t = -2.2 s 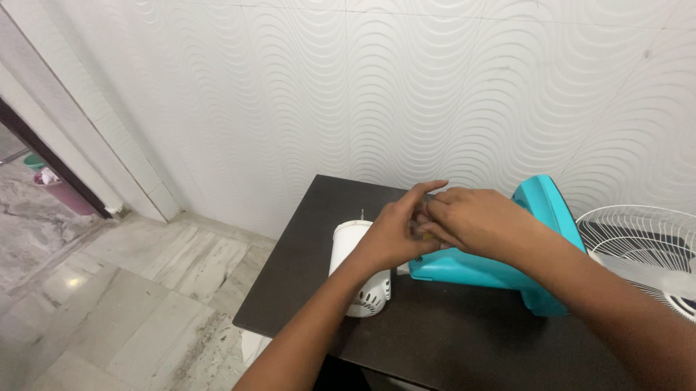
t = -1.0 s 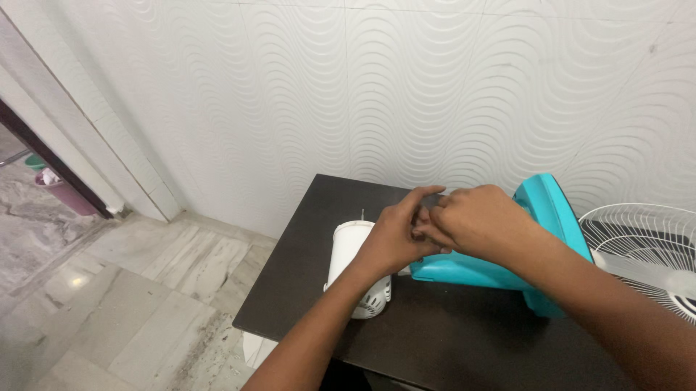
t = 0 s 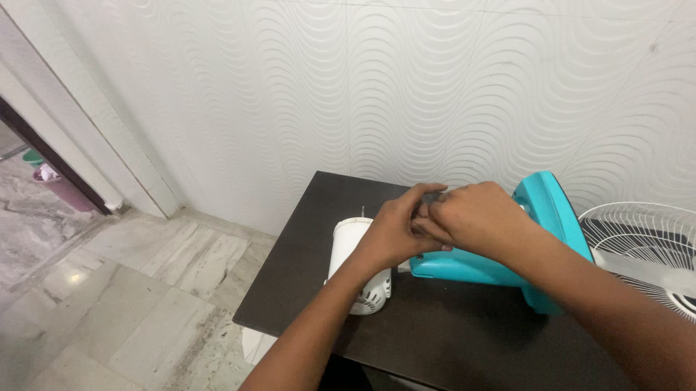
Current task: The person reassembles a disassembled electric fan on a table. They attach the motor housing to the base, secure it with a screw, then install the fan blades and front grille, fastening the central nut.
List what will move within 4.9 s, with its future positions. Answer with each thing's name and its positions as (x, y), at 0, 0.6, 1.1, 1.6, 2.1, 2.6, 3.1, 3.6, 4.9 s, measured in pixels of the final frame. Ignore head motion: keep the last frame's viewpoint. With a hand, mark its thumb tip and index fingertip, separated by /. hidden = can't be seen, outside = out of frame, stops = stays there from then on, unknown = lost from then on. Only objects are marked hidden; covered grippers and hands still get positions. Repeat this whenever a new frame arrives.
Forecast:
right hand: (423, 229)/(449, 225) (428, 232)/(457, 225) (435, 228)/(458, 222) (430, 230)/(463, 226) (431, 224)/(459, 222) (425, 228)/(462, 227) (432, 227)/(458, 224) (435, 228)/(464, 228) (434, 234)/(436, 223)

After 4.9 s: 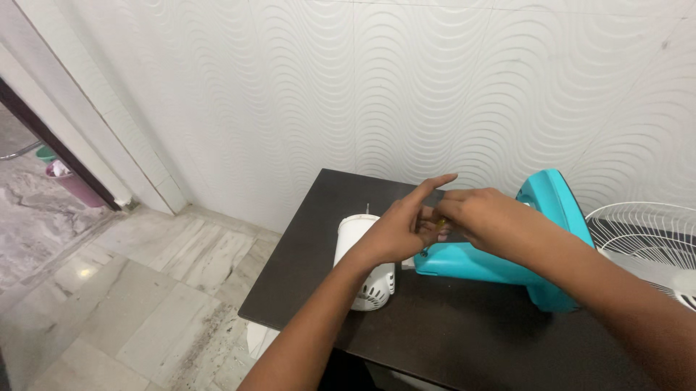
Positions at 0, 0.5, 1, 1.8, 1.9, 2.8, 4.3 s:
left hand: (448, 241)/(455, 177) (435, 231)/(450, 185) (455, 248)/(449, 212) (437, 245)/(437, 226) (438, 243)/(437, 226) (430, 243)/(447, 227) (346, 240)/(315, 228)
right hand: (437, 232)/(439, 221) (455, 227)/(447, 219) (436, 226)/(449, 217) (442, 229)/(435, 219) (438, 227)/(441, 218) (457, 226)/(438, 215) (574, 324)/(621, 293)

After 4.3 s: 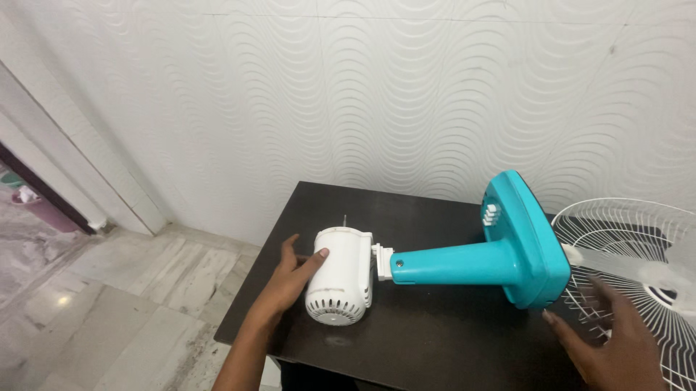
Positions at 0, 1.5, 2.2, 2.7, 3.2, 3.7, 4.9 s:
teal fan stand with white motor: (451, 265) (467, 269) (463, 248) (463, 247) (465, 247) (471, 253) (471, 265)
translucent three-blade propeller: (661, 276) (661, 276) (661, 276) (661, 276) (661, 276) (683, 294) hidden
left hand: (323, 251)/(293, 240) (368, 277)/(321, 230) (370, 259)/(320, 222) (373, 252)/(321, 214) (374, 254)/(320, 206) (367, 248)/(331, 210) (467, 327)/(474, 315)
right hand: (552, 321)/(594, 286) (552, 302)/(578, 270) (521, 289)/(533, 283) (559, 319)/(577, 268) (673, 342)/(684, 329) (664, 332)/outside unknown

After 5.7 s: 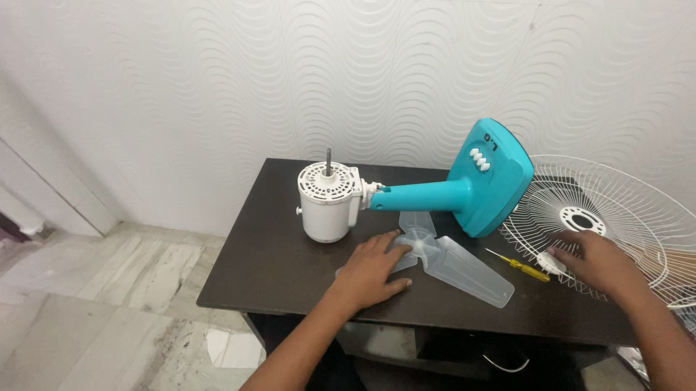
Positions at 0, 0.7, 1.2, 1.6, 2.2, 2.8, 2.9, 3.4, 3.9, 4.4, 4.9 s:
translucent three-blade propeller: (421, 247) (429, 258) (431, 253) (425, 250) (425, 248) (420, 251) (421, 254) (396, 244) stops
white wire fan grille: (583, 222) (583, 222) (583, 222) (583, 222) (583, 222) (583, 222) (583, 222) (632, 189) (445, 56) (306, 148) (306, 150)
white round blade cap: (550, 262) (526, 242) (484, 253) (484, 253) (484, 253) (484, 253) (484, 253) (484, 253) (484, 253) hidden hidden
white plastic ring nut: hidden hidden hidden hidden (493, 218) (453, 251) (453, 251) (453, 251) (453, 251) hidden hidden
left hand: (407, 285)/(409, 248) (431, 282)/(434, 255) (436, 283)/(438, 261) (431, 282)/(434, 261) (413, 276)/(424, 256) (391, 285)/(419, 259) (398, 289)/(424, 257) (377, 235)/(377, 209) (262, 175)/(269, 150) (202, 189)/(225, 171) (250, 218)/(247, 188)
right hand: (546, 251)/(554, 240) (529, 254)/(525, 231) (523, 264)/(514, 255) (502, 222)/(508, 205) (499, 240)/(501, 229) (535, 267)/(538, 248) (571, 290)/(575, 258) (618, 281)/(617, 260) (520, 204)/(504, 188) (410, 231)/(401, 230) (415, 241)/(408, 239)

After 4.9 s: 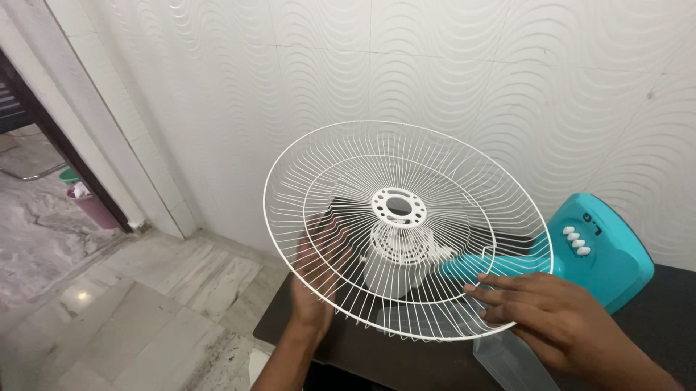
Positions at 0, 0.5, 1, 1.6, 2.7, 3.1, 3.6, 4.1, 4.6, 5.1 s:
white wire fan grille: (399, 206) (408, 204) (399, 231) (402, 230) (402, 234) (399, 235) (403, 236) (398, 234) (403, 234) (403, 232)
left hand: (322, 258)/(322, 223) (410, 266)/(383, 216) unknown
right hand: (502, 323)/(492, 319) (507, 322)/(494, 316) (497, 329)/(486, 328) (476, 343)/(456, 323) (487, 348)/(466, 333) (487, 354)/(476, 346) (501, 355)/(492, 328) (532, 358)/(538, 312) (458, 334)/(428, 310) (576, 320)/(578, 303)

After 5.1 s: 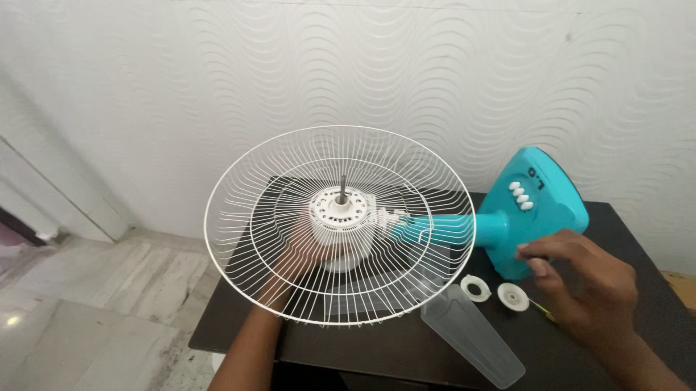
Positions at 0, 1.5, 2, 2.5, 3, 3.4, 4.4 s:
white wire fan grille: (339, 206) (339, 206) (354, 206) stops
white plastic ring nut: (474, 288) (394, 149) (354, 171) (351, 195) stops
right hand: (514, 269)/(515, 253) (406, 170)/(396, 129) (359, 178)/(344, 160) (354, 207)/(342, 191) (349, 207)/(339, 189) (358, 153)/(368, 185) (358, 161)/(368, 193)

